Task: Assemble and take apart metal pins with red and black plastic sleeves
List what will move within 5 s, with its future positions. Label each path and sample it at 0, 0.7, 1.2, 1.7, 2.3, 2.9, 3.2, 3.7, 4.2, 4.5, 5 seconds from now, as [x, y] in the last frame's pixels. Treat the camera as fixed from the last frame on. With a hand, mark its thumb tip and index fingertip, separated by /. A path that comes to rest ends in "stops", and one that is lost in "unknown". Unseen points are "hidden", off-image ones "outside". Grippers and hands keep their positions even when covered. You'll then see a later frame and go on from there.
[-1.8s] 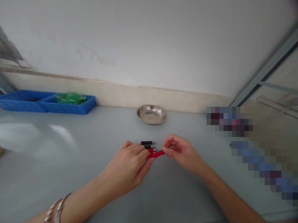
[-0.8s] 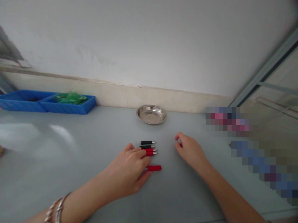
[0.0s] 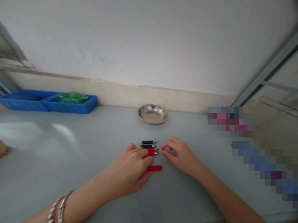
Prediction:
red-sleeved pen barrel: [155, 168] [155, 168] [155, 168] [155, 168] [155, 168] [155, 168] [155, 168] [155, 168] [155, 168] [159, 201] [165, 194]
red-sleeved pen barrel: [151, 153] [151, 153] [153, 150] [156, 150] [156, 150] [156, 150] [156, 150] [157, 151] [160, 155] stops
silver metal pen tip: [156, 152] [158, 153] [162, 149] hidden hidden hidden [165, 148] [165, 149] [161, 151] [160, 146] [160, 146]
left hand: [149, 172]/[149, 172] [149, 155]/[149, 156] [148, 153]/[145, 156] [151, 153]/[150, 155] [150, 153]/[149, 155] [151, 153]/[149, 156] [151, 153]/[148, 156] [151, 153]/[149, 157] [149, 150]/[145, 158] [167, 188]/[165, 165] [168, 202]/[165, 190]
right hand: [162, 151]/[162, 152] [157, 155]/[156, 155] [160, 149]/[160, 150] [163, 144]/[170, 159] [162, 145]/[166, 156] [162, 146]/[164, 153] [161, 149]/[164, 149] [161, 149]/[166, 151] [160, 152]/[163, 152] [160, 147]/[159, 149] [162, 146]/[160, 148]

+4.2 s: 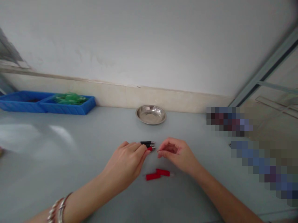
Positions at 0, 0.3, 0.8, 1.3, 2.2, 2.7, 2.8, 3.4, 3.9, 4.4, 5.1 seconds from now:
red-sleeved pen barrel: [153, 177] [157, 203] [163, 195] [161, 182] [156, 169] stops
red-sleeved pen barrel: [163, 172] [163, 172] [163, 172] [163, 172] [163, 172] [159, 156] [159, 156] [166, 141] [162, 150] [159, 160] [159, 162]
silver metal pen tip: [159, 152] [158, 147] [159, 147] [171, 140] hidden hidden hidden hidden hidden hidden [176, 145]
left hand: [148, 151]/[144, 159] [165, 190]/[163, 167] [166, 204]/[163, 191] [159, 182]/[156, 185] [156, 169]/[155, 170] [158, 168]/[155, 168] [158, 168]/[155, 169] [157, 173]/[154, 172] [158, 174]/[155, 172] [157, 170]/[153, 169] [154, 170]/[155, 167]
right hand: [159, 154]/[161, 153] [159, 148]/[157, 150] [160, 147]/[159, 149] [171, 142]/[170, 144] [163, 150]/[162, 151] [162, 158]/[159, 157] [162, 158]/[159, 158] [166, 146]/[163, 138] [161, 151]/[161, 149] [162, 161]/[160, 159] [162, 162]/[157, 165]

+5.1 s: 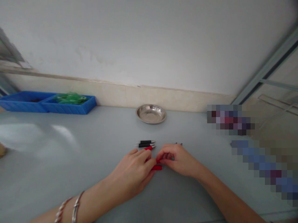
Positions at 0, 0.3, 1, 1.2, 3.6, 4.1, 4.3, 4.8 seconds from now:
red-sleeved pen barrel: [156, 168] [156, 168] [156, 168] [156, 168] [156, 168] [156, 172] stops
red-sleeved pen barrel: [158, 161] [157, 162] [158, 164] [158, 164] [156, 166] stops
left hand: [153, 169]/[155, 166] [155, 168]/[155, 167] [154, 170]/[158, 166] [157, 169]/[158, 166] [156, 173]/[158, 171] [155, 174]/[156, 173] [152, 174]/[154, 177] [154, 173]/[153, 171]
right hand: [162, 161]/[157, 164] [162, 161]/[156, 165] [163, 159]/[155, 158] [162, 158]/[156, 159] unknown

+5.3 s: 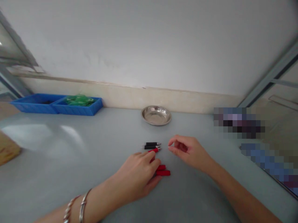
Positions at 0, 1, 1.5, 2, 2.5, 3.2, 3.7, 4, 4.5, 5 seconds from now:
red-sleeved pen barrel: [154, 151] [156, 149] [152, 151] [160, 149] [164, 154] [167, 151] [165, 150] [167, 150] [164, 147] [159, 155]
silver metal pen tip: [160, 149] [160, 148] [160, 148] [167, 146] hidden hidden hidden hidden [173, 143] [178, 141]
left hand: [158, 175]/[158, 171] [154, 157]/[157, 155] [148, 153]/[148, 152] [155, 155]/[155, 155] [157, 157]/[160, 156] [158, 156]/[155, 161] [157, 154]/[155, 162] [157, 154]/[156, 160] [156, 152]/[153, 161] [153, 158]/[151, 162]
right hand: [168, 148]/[169, 149] [163, 184]/[166, 171] [161, 174]/[163, 162] [166, 151]/[168, 152] [169, 147]/[174, 164] [171, 142]/[178, 159] [170, 144]/[173, 153] [173, 142]/[177, 158] [172, 145]/[173, 147] [175, 141]/[177, 141]

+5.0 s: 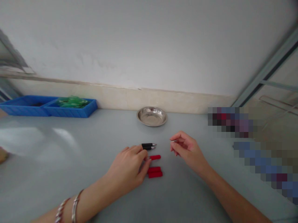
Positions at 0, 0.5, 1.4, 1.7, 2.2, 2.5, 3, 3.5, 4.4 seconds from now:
red-sleeved pen barrel: [155, 157] [155, 161] [153, 162] [154, 165] stops
black-sleeved pen barrel: [147, 148] [147, 148] [147, 148] [147, 148] [147, 148] [147, 148] [147, 148] [146, 149] [153, 152]
left hand: [149, 160]/[147, 164] [146, 159]/[148, 161] [155, 178]/[155, 164] [152, 178]/[155, 169] [152, 177]/[153, 170] [153, 177]/[153, 169] [149, 158]/[151, 153] [141, 151]/[145, 149] [147, 154]/[149, 154]
right hand: [170, 143]/[172, 142] [170, 145]/[168, 143] [168, 146]/[167, 147] [168, 147]/[166, 147] [169, 147]/[166, 148] [169, 148]/[168, 150] [172, 151]/[169, 153] [174, 150]/[170, 152] [162, 150]/[161, 153]

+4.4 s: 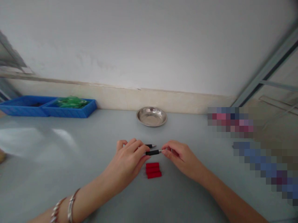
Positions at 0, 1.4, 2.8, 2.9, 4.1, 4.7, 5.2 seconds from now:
right hand: [162, 150]/[161, 154] [163, 149]/[173, 160] [164, 151]/[165, 152] stops

